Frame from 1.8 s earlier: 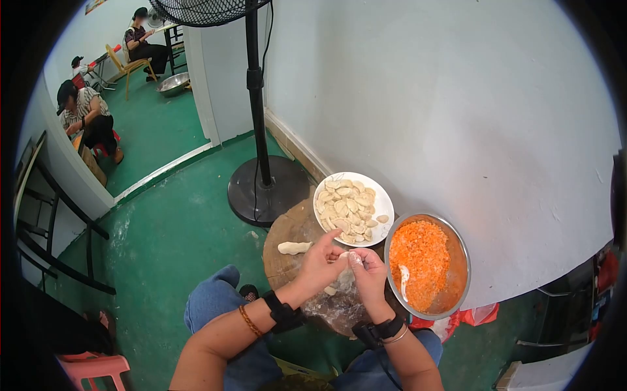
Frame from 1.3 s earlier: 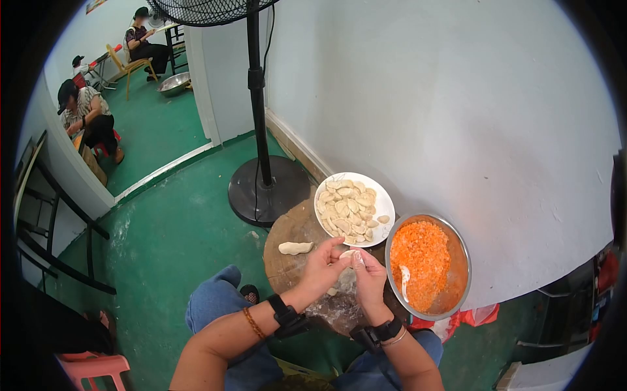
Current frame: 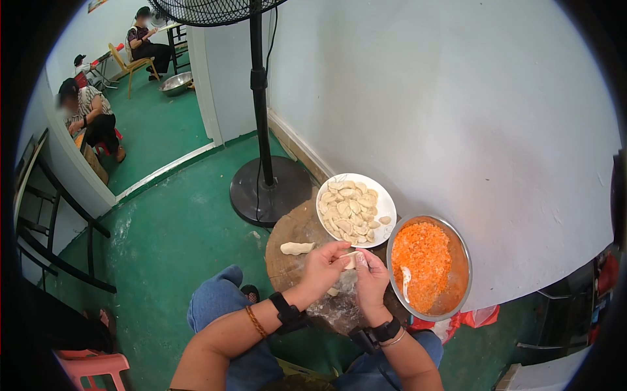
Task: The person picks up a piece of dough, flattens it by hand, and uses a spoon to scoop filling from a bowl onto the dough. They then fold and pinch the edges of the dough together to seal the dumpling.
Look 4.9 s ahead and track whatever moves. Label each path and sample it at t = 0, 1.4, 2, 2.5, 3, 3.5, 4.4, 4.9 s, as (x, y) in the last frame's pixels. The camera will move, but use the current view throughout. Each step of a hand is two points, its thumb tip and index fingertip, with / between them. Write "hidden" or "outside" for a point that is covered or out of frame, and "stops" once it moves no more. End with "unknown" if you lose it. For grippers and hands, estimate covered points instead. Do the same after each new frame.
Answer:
flattened dough wrapper: (350, 259) (350, 257) (352, 256) (350, 258) (340, 250) (344, 257) (344, 272) (345, 265)
left hand: (348, 260)/(349, 245) (353, 260)/(345, 235) (353, 257)/(345, 231) (348, 259)/(344, 234) (339, 246)/(348, 249) (346, 254)/(352, 248) (338, 264)/(337, 245) (341, 268)/(340, 255)
right hand: (356, 257)/(356, 250) (355, 258)/(353, 253) (359, 256)/(355, 250) (356, 257)/(355, 248) (348, 266)/(353, 254) (349, 258)/(345, 249) (350, 274)/(353, 269) (349, 270)/(350, 265)

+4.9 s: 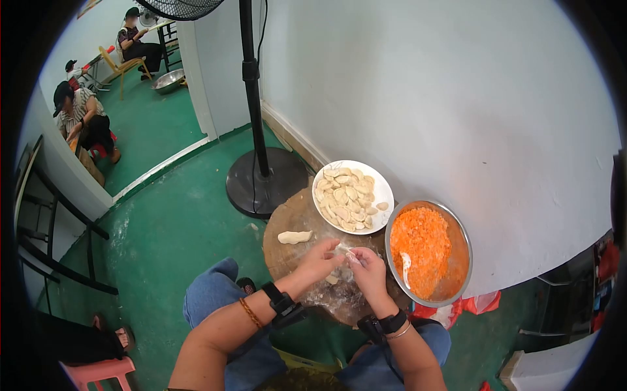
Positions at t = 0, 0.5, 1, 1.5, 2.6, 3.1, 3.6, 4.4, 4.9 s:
flattened dough wrapper: (345, 252) (349, 249) (350, 252) (352, 245) (354, 246) (353, 245) (354, 250) (366, 242) (369, 241)
left hand: (341, 255)/(339, 243) (348, 246)/(351, 241) (349, 247)/(348, 227) (349, 244)/(348, 224) (353, 245)/(346, 220) (352, 244)/(342, 218) (350, 246)/(346, 220) (367, 244)/(362, 215) (365, 230)/(370, 212)
right hand: (349, 258)/(350, 252) (352, 252)/(354, 245) (354, 251)/(356, 245) (356, 248)/(358, 239) (357, 247)/(358, 240) (357, 246)/(357, 240) (354, 250)/(354, 242) (373, 248)/(374, 239) (378, 238)/(376, 231)

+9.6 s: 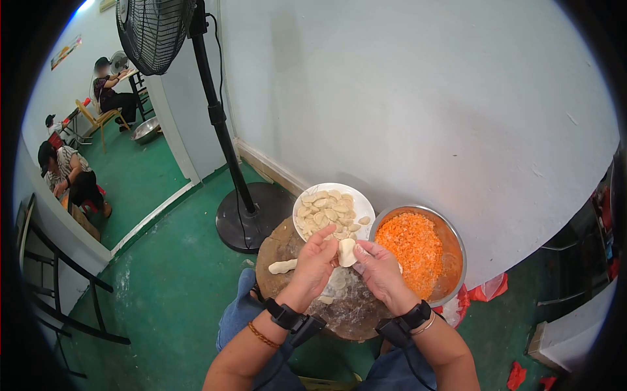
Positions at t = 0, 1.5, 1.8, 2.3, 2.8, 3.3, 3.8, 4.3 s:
left hand: (339, 240)/(336, 226) (345, 249)/(339, 232) (344, 248)/(337, 232) (348, 247)/(333, 230) (351, 254)/(343, 235) (351, 255)/(345, 235) (350, 252)/(345, 233) (352, 259)/(345, 237)

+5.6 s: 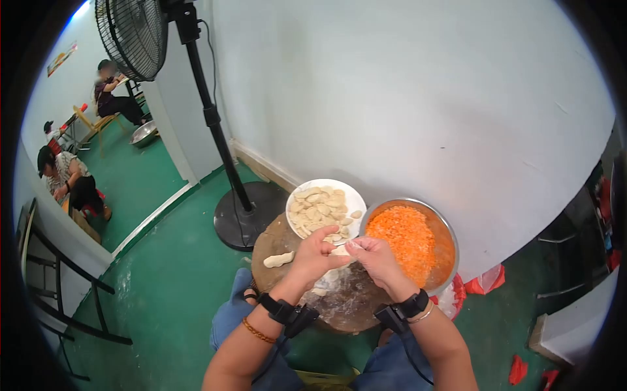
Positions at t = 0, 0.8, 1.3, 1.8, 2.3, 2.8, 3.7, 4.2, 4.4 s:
left hand: (348, 260)/(338, 230) (344, 254)/(340, 232) stops

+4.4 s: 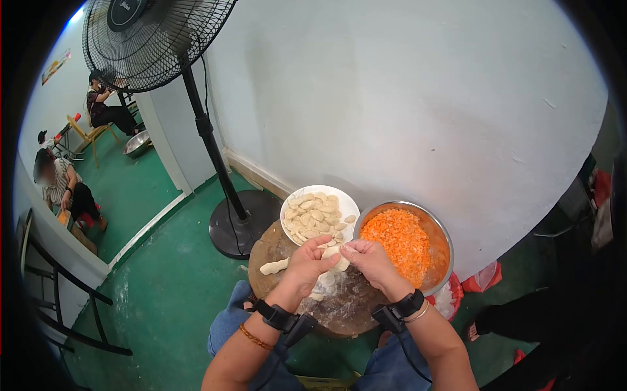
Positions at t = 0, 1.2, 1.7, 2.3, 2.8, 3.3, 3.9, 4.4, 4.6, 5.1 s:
left hand: (338, 257)/(333, 239) (343, 261)/(337, 244) (344, 260)/(337, 242) (343, 261)/(336, 242) (343, 260)/(338, 244) (334, 247)/(340, 247) (329, 245)/(336, 241) (334, 251)/(336, 241) (335, 251)/(334, 239) (342, 259)/(331, 240)

